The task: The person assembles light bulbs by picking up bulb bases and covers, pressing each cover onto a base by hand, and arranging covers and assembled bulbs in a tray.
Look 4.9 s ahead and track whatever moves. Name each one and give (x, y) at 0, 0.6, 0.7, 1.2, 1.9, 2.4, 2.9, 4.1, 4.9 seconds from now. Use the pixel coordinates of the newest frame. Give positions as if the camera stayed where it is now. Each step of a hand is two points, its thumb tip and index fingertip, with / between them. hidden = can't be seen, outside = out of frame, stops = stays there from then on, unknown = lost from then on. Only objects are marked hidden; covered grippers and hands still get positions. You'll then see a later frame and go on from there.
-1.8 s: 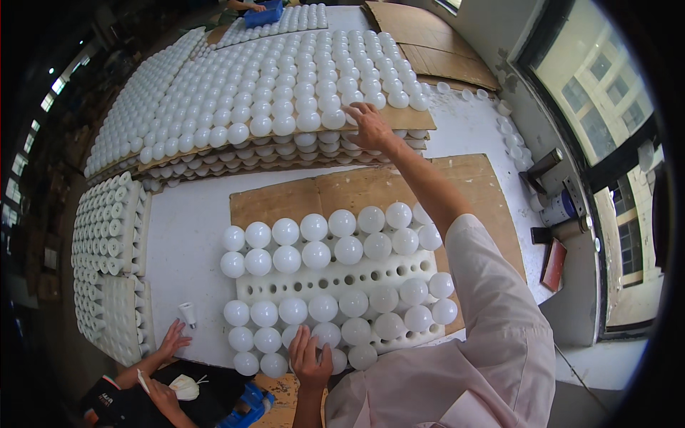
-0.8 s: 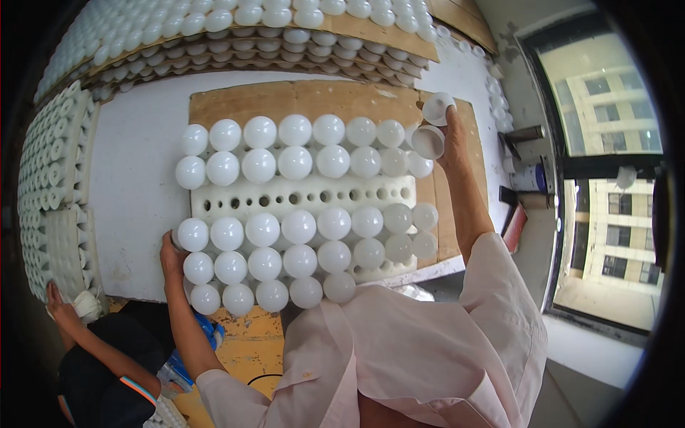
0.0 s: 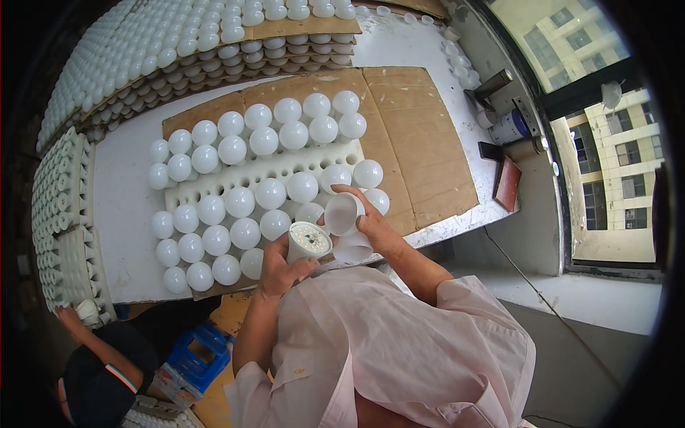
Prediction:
white dome bulb cover: (342, 214) (334, 228) (333, 230) (325, 256) (326, 265) (327, 240) (338, 244) (319, 250) (319, 250)
white dome bulb cover: (352, 247) (342, 250) (342, 253) hidden hidden hidden hidden (307, 218) (347, 210)
white LED bulb base: (307, 243) (302, 258) (300, 259) (292, 272) (304, 271) (317, 271) hidden hidden hidden
left hand: (312, 262)/(312, 238) (308, 265)/(309, 248) (308, 266)/(309, 248) (310, 280)/(309, 263) (323, 277)/(313, 269) (297, 226)/(327, 238) (267, 241)/(275, 233) (252, 239)/(225, 208) (144, 239)/(137, 231)
right hand: (360, 220)/(332, 191) (344, 247)/(324, 203) (340, 254)/(323, 206) (328, 284)/(306, 233) (327, 278)/(300, 245) (337, 274)/(306, 223) (342, 266)/(330, 225) (319, 222)/(302, 192) (341, 232)/(344, 184)

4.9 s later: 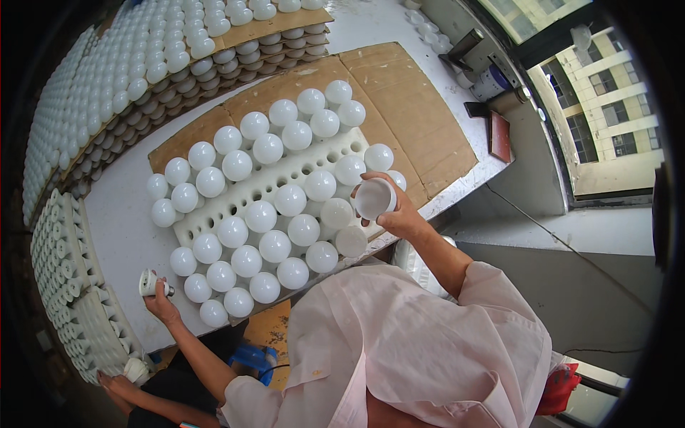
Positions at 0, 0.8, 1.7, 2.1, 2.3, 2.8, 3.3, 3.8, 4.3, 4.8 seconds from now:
white dome bulb cover: (375, 199) (361, 233) (365, 270) (377, 208) (397, 217) (378, 225) stops
white dome bulb cover: (202, 48) (202, 48) (202, 48) (202, 48) (202, 48) (202, 48) (202, 48) (212, 50) (345, 89) (385, 167)
white LED bulb base: (153, 285) (343, 276) (355, 286) (378, 239) hidden hidden hidden hidden hidden hidden
white LED bulb base: hidden hidden hidden hidden hidden hidden hidden (61, 297) (61, 297) (123, 245)
left hand: (164, 279)/(154, 272) (342, 281)/(334, 258) (357, 285)/(345, 276) (343, 253)/(337, 240) (306, 245)/(301, 233) (284, 257)/(276, 249) (287, 268)/(280, 261) (273, 280)/(266, 273) (172, 280)/(156, 285) (168, 247)/(155, 246)
right hand: (376, 222)/(363, 174) (372, 257)/(336, 217) (355, 286)/(344, 273) (367, 234)/(365, 193) (390, 231)/(387, 213) (368, 187)/(365, 170) (228, 70)/(216, 45) (219, 62)/(214, 39) (344, 101)/(343, 73) (388, 193)/(381, 145)

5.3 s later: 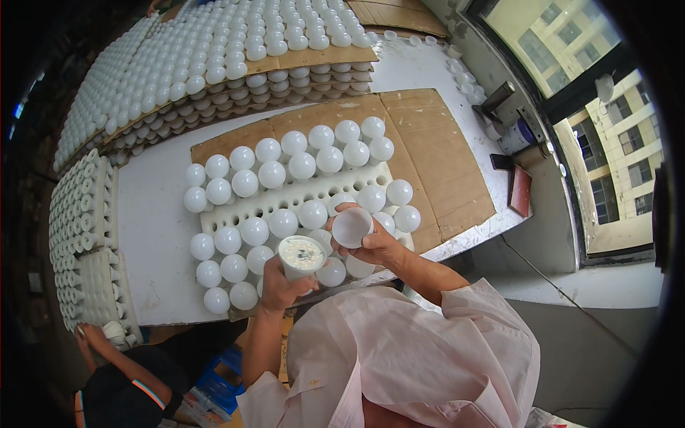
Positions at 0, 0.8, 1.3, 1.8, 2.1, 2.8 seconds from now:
white dome bulb cover: (352, 227) (362, 264) (358, 275) (363, 281) (371, 286) (413, 243)
white LED bulb base: (301, 258) (353, 283) (354, 284) (360, 284) (374, 290) hidden
left hand: (307, 278)/(312, 257) (350, 292)/(341, 270) (352, 294)/(339, 276) (354, 280)/(342, 276) (361, 281)/(352, 284) (212, 319)/(209, 313)
right hand: (368, 244)/(340, 209) (361, 292)/(337, 247) (357, 292)/(333, 259) (350, 291)/(331, 269) (358, 296)/(348, 281) (404, 255)/(408, 223)

